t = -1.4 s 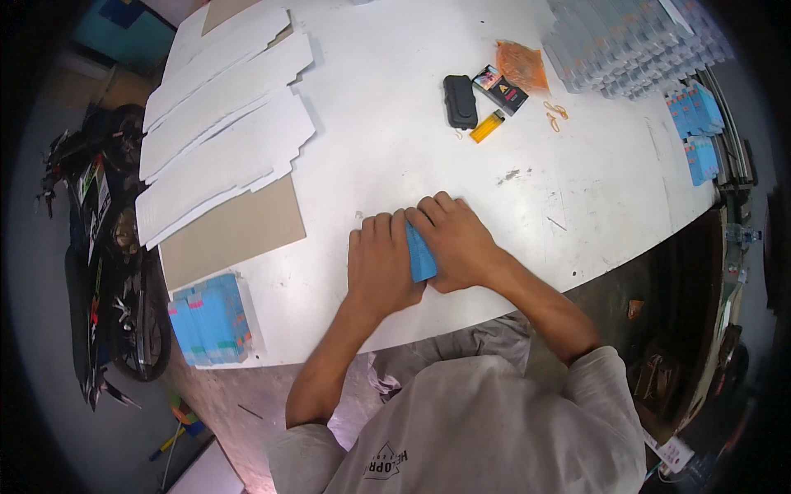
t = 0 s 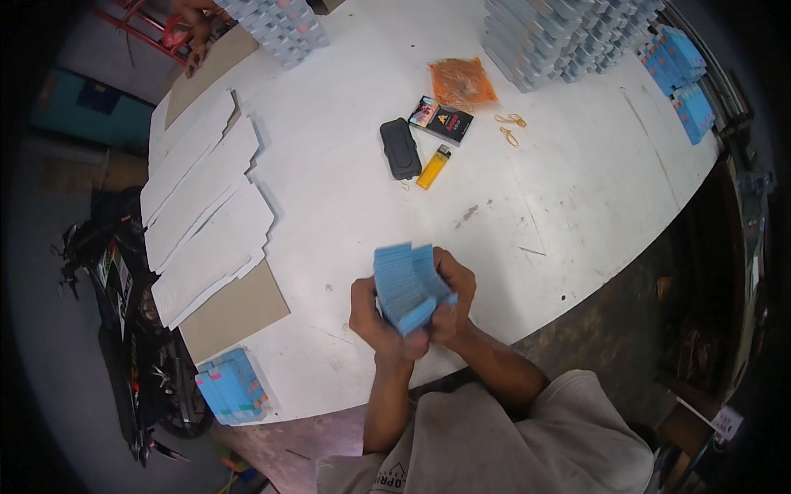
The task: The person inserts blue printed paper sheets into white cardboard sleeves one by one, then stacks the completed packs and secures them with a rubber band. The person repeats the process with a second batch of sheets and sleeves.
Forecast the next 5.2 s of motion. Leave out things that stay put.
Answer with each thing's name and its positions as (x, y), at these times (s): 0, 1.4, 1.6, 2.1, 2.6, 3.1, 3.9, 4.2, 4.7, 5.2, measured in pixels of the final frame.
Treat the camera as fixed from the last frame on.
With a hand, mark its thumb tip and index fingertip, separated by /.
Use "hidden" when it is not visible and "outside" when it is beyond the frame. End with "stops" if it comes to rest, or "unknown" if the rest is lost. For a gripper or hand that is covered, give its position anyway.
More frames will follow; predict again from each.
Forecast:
stack of blue printed paper sleeves: (409, 288) (387, 290) (386, 289) (359, 268) (420, 282) (414, 303) (414, 304) (415, 304) stops
left hand: (445, 323)/(386, 278) (381, 311)/(366, 268) (380, 307)/(367, 269) (365, 292)/(349, 266) (407, 300)/(385, 271) (416, 323)/(390, 278) (418, 329)/(384, 280) (420, 331)/(382, 281) (422, 331)/(384, 281) (429, 330)/(387, 279)
right hand: (450, 305)/(420, 274) (427, 305)/(395, 293) (430, 303)/(399, 296) (448, 314)/(434, 290) (436, 315)/(428, 287) (409, 371)/(397, 292) (489, 126)/(484, 115) (478, 121)/(471, 109) (478, 112)/(470, 104) (472, 114)/(459, 106)

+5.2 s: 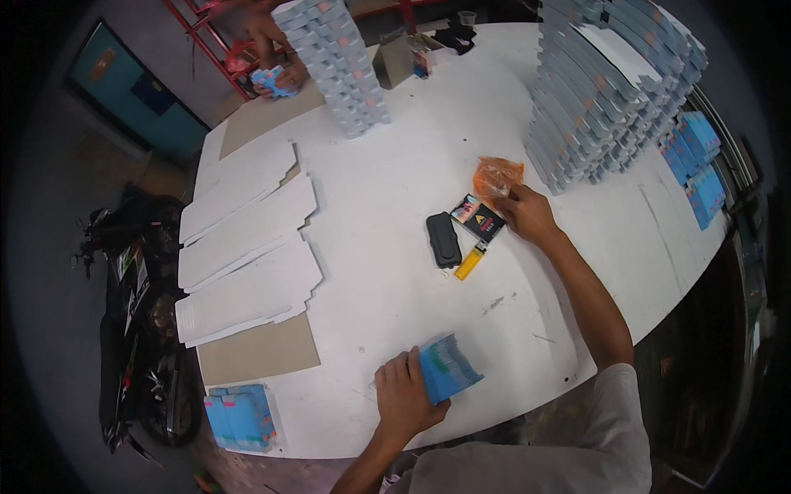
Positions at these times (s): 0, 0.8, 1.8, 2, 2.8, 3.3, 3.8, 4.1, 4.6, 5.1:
stack of blue printed paper sleeves: (440, 372) (439, 368) (383, 375) (383, 375) (388, 372) (394, 354) (388, 375) (402, 370) stops
rubber band: (499, 194) (522, 204) (454, 391) (450, 398) (406, 384) hidden hidden hidden hidden hidden
left hand: (443, 397)/(414, 349) (439, 389)/(418, 350) (397, 397)/(377, 360) (399, 398)/(376, 360) (396, 388)/(384, 359) (408, 375)/(378, 339) (369, 402)/(333, 354) (353, 433)/(321, 354) (411, 407)/(343, 368) (406, 395)/(358, 370)
right hand: (506, 209)/(496, 200) (523, 205)/(524, 201) (461, 398)/(451, 383) (448, 415)/(442, 382) (419, 426)/(416, 361) (482, 368)/(477, 326) (434, 385)/(435, 326) (449, 389)/(438, 331) (447, 385)/(458, 338) (442, 399)/(459, 335)

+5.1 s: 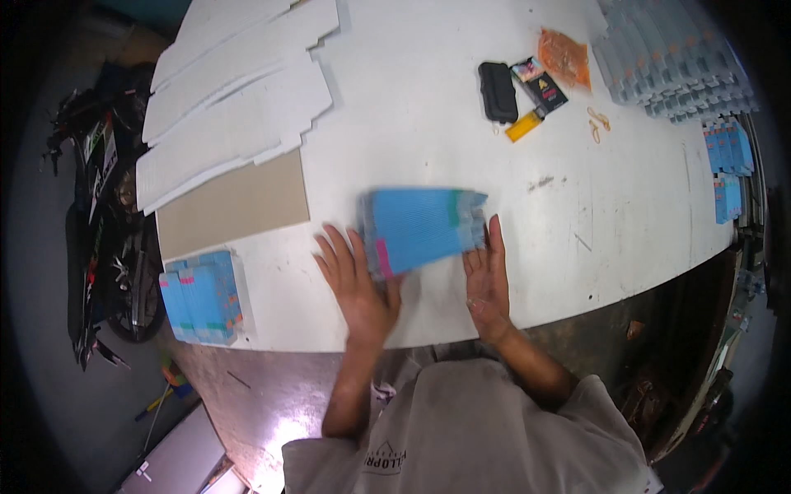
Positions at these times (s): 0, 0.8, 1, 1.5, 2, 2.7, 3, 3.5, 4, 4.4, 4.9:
stack of blue printed paper sleeves: (421, 230) (423, 218) (423, 221) (419, 220) (419, 220) (397, 215) (412, 235) (424, 230) stops
left hand: (413, 270)/(358, 229) (410, 261)/(353, 222) (410, 259)/(352, 222) (412, 274)/(347, 229) (425, 278)/(326, 219) (302, 265)/(304, 170) (334, 295)/(319, 183) (380, 308)/(333, 195) (323, 313)/(308, 199) (340, 282)/(304, 180) (422, 244)/(371, 168)
right hand: (475, 283)/(495, 206) (454, 274)/(498, 205) (446, 284)/(494, 211) (465, 265)/(511, 202) (460, 254)/(509, 182) (475, 207)/(458, 147) (490, 218)/(462, 159) (481, 227)/(475, 160) (530, 212)/(508, 153) (522, 222)/(522, 164) (462, 253)/(483, 185)

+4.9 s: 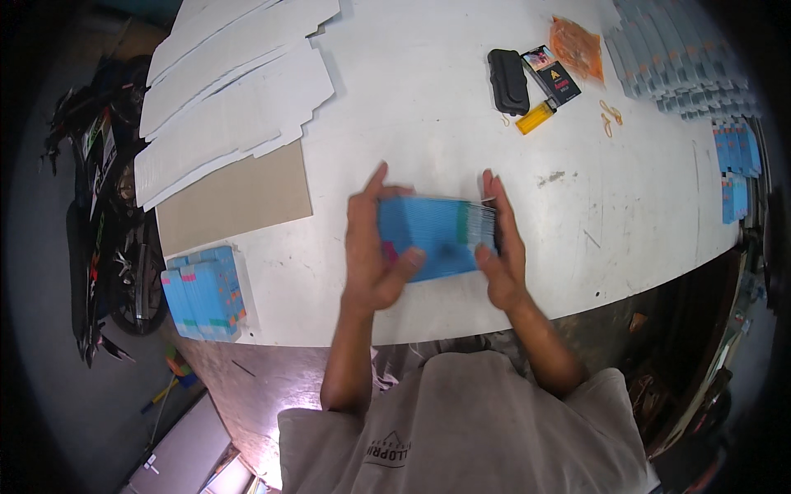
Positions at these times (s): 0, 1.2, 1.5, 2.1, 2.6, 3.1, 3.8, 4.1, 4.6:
stack of blue printed paper sleeves: (435, 237) (425, 243) (413, 243) (438, 259) stops
left hand: (430, 246)/(377, 165) (354, 300)/(317, 196) (397, 294)/(347, 184) (414, 355)/(366, 208) (444, 289)/(372, 194) (466, 275)/(436, 222) (463, 284)/(434, 230) stops
right hand: (471, 255)/(492, 183) (478, 263)/(487, 177) (446, 269)/(489, 177) (500, 263)/(513, 165) (481, 266)/(491, 186) (492, 224)/(485, 220) (488, 221)/(490, 218) (488, 218)/(493, 209) (490, 240)/(486, 229)

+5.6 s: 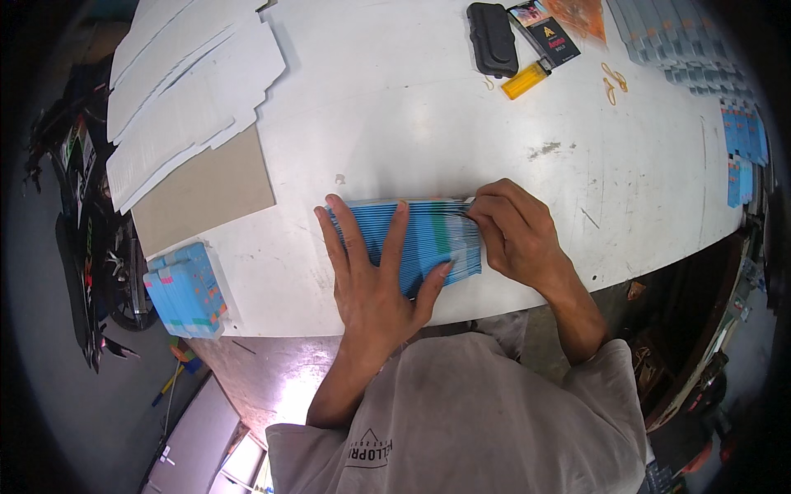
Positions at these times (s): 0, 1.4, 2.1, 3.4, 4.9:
stack of blue printed paper sleeves: (409, 243) (413, 236) (418, 235) (438, 200) (437, 211)
left hand: (444, 266)/(401, 206) (440, 280)/(359, 198) (437, 260)/(371, 212) (461, 216)/(407, 195) (464, 265)/(381, 187)
right hand: (479, 223)/(476, 209) (486, 260)/(482, 244) (438, 279)/(434, 268) (447, 262)/(440, 272) (546, 227)/(536, 222)

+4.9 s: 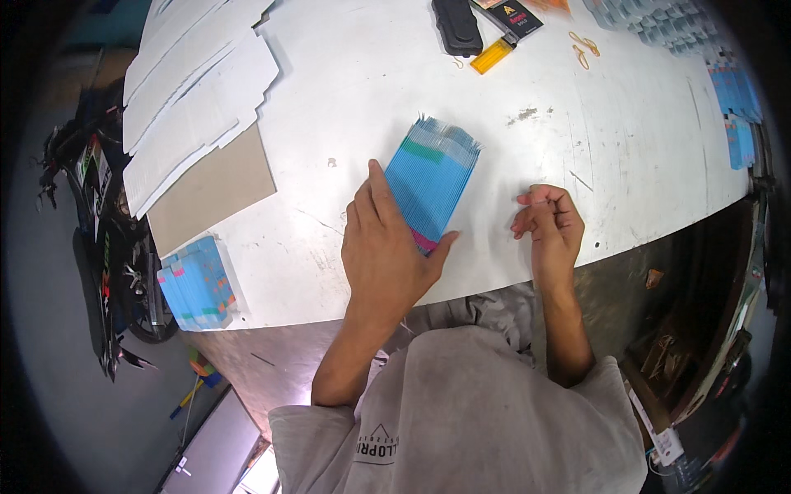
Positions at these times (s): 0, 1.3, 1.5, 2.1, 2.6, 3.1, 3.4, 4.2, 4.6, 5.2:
stack of blue printed paper sleeves: (424, 185) (395, 237) (393, 235) (387, 230) (389, 230) (391, 234) (389, 232) (387, 222) (387, 222) (405, 213)
left hand: (458, 238)/(368, 166) (359, 245)/(382, 199) (366, 252)/(379, 209) (368, 265)/(385, 221) (368, 261)/(381, 220) (365, 263)/(379, 223) (363, 263)/(376, 219) (363, 303)/(311, 175) (315, 317)/(301, 193) (445, 255)/(393, 158)
right hand: (538, 196)/(528, 193) (395, 194)/(383, 185) (390, 192)/(381, 186) (365, 201)/(374, 208) (349, 195)/(360, 203) (338, 195)/(350, 203) (365, 174)/(379, 185) (500, 221)/(502, 175) (513, 221)/(488, 137) (554, 212)/(529, 149)

